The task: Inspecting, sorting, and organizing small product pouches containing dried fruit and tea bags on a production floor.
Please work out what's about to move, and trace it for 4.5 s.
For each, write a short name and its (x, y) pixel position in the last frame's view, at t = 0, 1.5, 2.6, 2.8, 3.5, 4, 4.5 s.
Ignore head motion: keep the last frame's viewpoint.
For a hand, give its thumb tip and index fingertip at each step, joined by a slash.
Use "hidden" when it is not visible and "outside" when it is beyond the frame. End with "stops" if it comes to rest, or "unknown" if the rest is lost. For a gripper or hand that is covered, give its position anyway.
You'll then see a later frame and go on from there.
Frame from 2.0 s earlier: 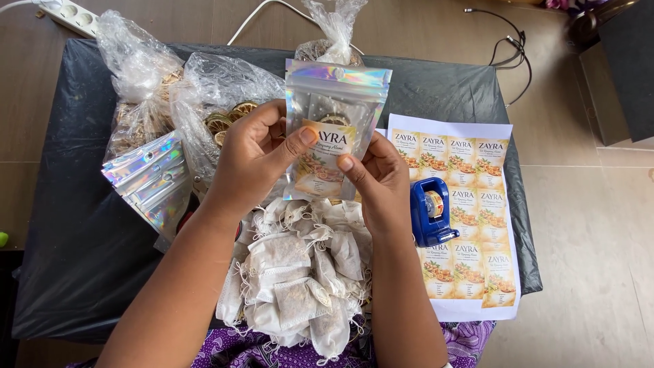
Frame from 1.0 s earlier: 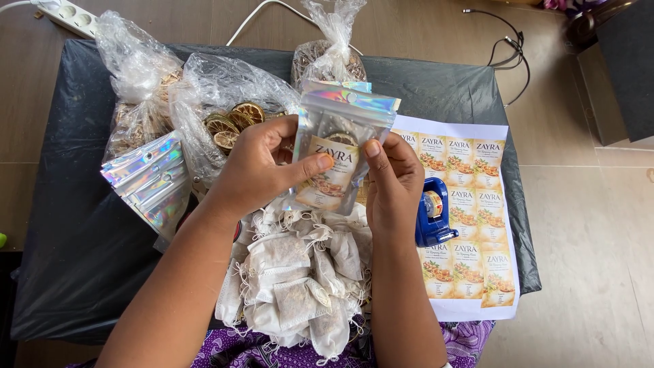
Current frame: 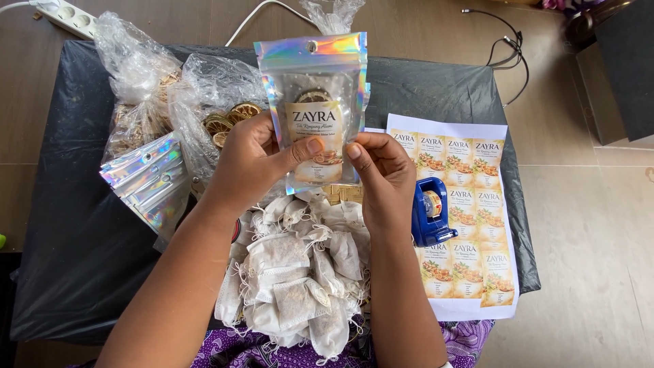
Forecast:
holographic ZAYRA pouch with filling: (316, 114) (347, 101) (317, 131) (316, 132) (359, 122) (377, 113) (378, 113)
left hand: (321, 144)/(318, 131) (304, 127)/(300, 123) (312, 125)/(309, 114) (315, 123)/(311, 113) (318, 139)/(317, 126) (319, 163)/(326, 128) (318, 160)/(326, 128)
right hand: (350, 147)/(355, 138) (372, 139)/(373, 136) (350, 145)/(358, 141) (348, 146)/(355, 140) (367, 143)/(374, 122) (385, 137)/(387, 119) (389, 136)/(391, 120)

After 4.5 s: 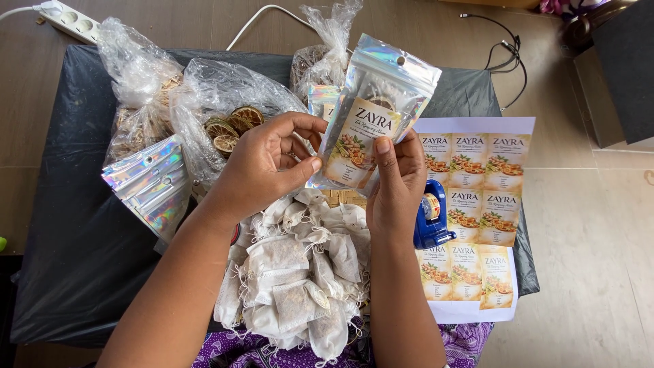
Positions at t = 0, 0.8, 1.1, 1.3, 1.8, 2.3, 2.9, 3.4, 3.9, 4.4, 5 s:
holographic ZAYRA pouch with filling: (375, 117) (308, 157) (313, 167) (348, 141) (406, 129) (375, 147) (369, 151) stops
small translucent dotted plastic bag: hidden hidden hidden hidden hidden (180, 301) (180, 301) (180, 301) (180, 301) (180, 301) (181, 288)
left hand: (316, 163)/(324, 131) (296, 123)/(294, 111) (307, 132)/(305, 120) (300, 129)/(312, 104) (296, 142)/(313, 114) (364, 210)/(365, 197) (373, 212)/(367, 193) (307, 209)/(320, 174) (146, 217)/(157, 206) (189, 255)/(174, 230) (189, 249)/(171, 224)
right hand: (386, 139)/(388, 123) (326, 166)/(326, 146) (326, 165)/(329, 152) (365, 146)/(366, 131) (419, 142)/(422, 135) (385, 151)/(405, 134) (380, 158)/(416, 126) (402, 168)/(423, 134) (379, 201)/(380, 179) (231, 257)/(222, 245) (213, 264)/(211, 243)

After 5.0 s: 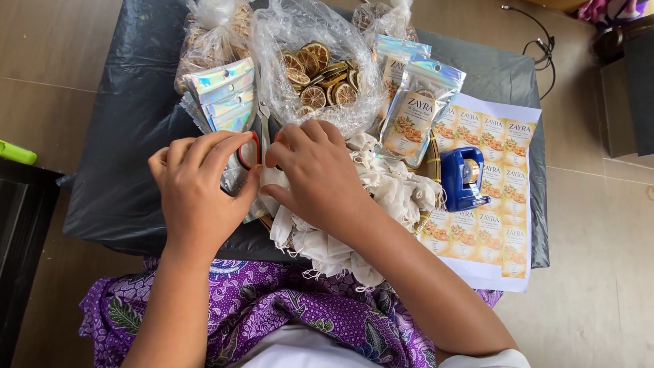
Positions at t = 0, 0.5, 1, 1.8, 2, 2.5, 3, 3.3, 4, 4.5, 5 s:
small translucent dotted plastic bag: (268, 187) (276, 178) (331, 124) (412, 166) (411, 166) (403, 162) (420, 121) (418, 124) (406, 158) (382, 143) (377, 146)
left hand: (255, 168)/(246, 138) (269, 173)/(261, 136) (271, 163)/(271, 142) (358, 160)/(355, 170) (360, 160)/(353, 169) (363, 160)/(359, 166) (374, 135)/(365, 125) (366, 138)/(357, 128) (363, 139)/(358, 142) (345, 140)/(338, 135) (343, 140)/(335, 144)
right hand: (271, 188)/(275, 166) (285, 161)/(286, 159) (375, 134)/(372, 138) (387, 169)/(402, 147) (389, 166)/(416, 142) (374, 174)/(390, 169) (384, 138)/(383, 138) (394, 138)/(388, 141) (378, 166)/(383, 160) (374, 176)/(391, 133) (367, 177)/(372, 165)

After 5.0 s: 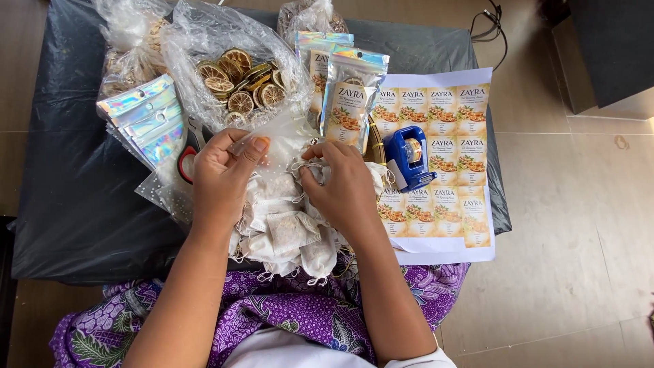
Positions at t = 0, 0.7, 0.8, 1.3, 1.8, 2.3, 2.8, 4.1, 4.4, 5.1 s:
small translucent dotted plastic bag: (276, 140) (274, 139) (274, 138) (279, 146) (282, 151) (271, 136) (277, 148) (280, 154) (275, 151) (282, 157)
white drawstring tea bag: (376, 177) (356, 171) (353, 171) (339, 167) (343, 139) (350, 136) (354, 133) (327, 141) (330, 134) (342, 130)
left hand: (266, 139)/(260, 144) (257, 144)/(246, 140) (257, 144)/(246, 140) (269, 152)/(255, 146) (275, 159)/(261, 148) (256, 143)/(228, 127) (269, 155)/(252, 138) (272, 160)/(257, 148) (269, 157)/(253, 147) (271, 161)/(262, 155)
right hand: (303, 172)/(307, 159) (356, 149)/(352, 131) (355, 163)/(353, 148) (342, 165)/(347, 156) (345, 146)/(352, 119) (335, 148)/(353, 120) (344, 140)/(359, 131) (341, 141)/(332, 124) (319, 155)/(327, 122) (335, 138)/(339, 121)

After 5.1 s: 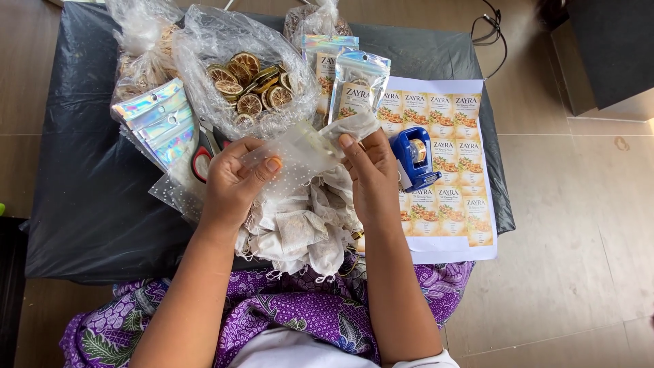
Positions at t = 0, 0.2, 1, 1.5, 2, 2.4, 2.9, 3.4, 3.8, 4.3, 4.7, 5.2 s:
small translucent dotted plastic bag: (291, 156) (293, 154) (291, 162) (290, 160) (294, 169) (294, 162) (291, 155) (292, 157) (292, 156) (302, 161) (310, 157) (317, 142)
white drawstring tea bag: (349, 131) (338, 134) (331, 144) (331, 142) (331, 145) (333, 143) (336, 142) (325, 151) (319, 150) (307, 164) (310, 164) (314, 154)
left hand: (281, 161)/(272, 155) (283, 161)/(274, 154) (286, 162)/(270, 159) (286, 162)/(272, 163) (296, 171)/(281, 167) (286, 164)/(271, 169) (279, 157)/(262, 163) (280, 159)/(265, 165) (281, 156)/(267, 162) (296, 177)/(286, 151) (303, 174)/(293, 150) (311, 134)/(305, 130)
right hand: (344, 138)/(347, 122) (344, 138)/(331, 121) (335, 149)/(339, 133) (346, 145)/(347, 124) (305, 147)/(336, 125) (313, 141)/(337, 130) (343, 131)/(343, 122) (337, 140)/(338, 139) (302, 172)/(316, 145) (310, 157)/(314, 157) (308, 156)/(313, 135) (330, 132)/(324, 132)

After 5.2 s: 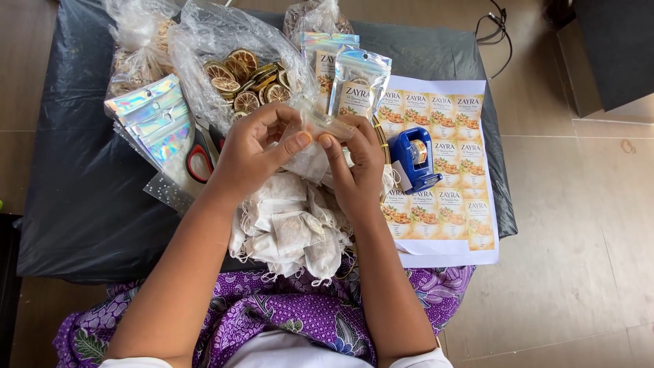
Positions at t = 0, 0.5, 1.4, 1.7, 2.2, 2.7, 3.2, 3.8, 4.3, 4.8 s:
white drawstring tea bag: (312, 153) (307, 158) (312, 160) (313, 157) (308, 154) (308, 154) (304, 154) (307, 158) (305, 159) (302, 164)
left hand: (308, 133)/(303, 128) (299, 134)/(300, 135) (303, 139)/(304, 131) (298, 136)/(296, 133) (296, 133)/(285, 110) (301, 139)/(293, 112) (313, 145)/(304, 141) (314, 146)/(305, 145) (304, 137)/(297, 146) (297, 127)/(299, 149)
right hand: (328, 130)/(322, 131) (321, 138)/(321, 141) (328, 143)/(330, 144) (327, 143)/(332, 141) (318, 154)/(324, 137) (319, 148)/(321, 148) (319, 150)/(323, 146) (324, 146)/(314, 145) (311, 155)/(318, 148) (331, 143)/(316, 149)

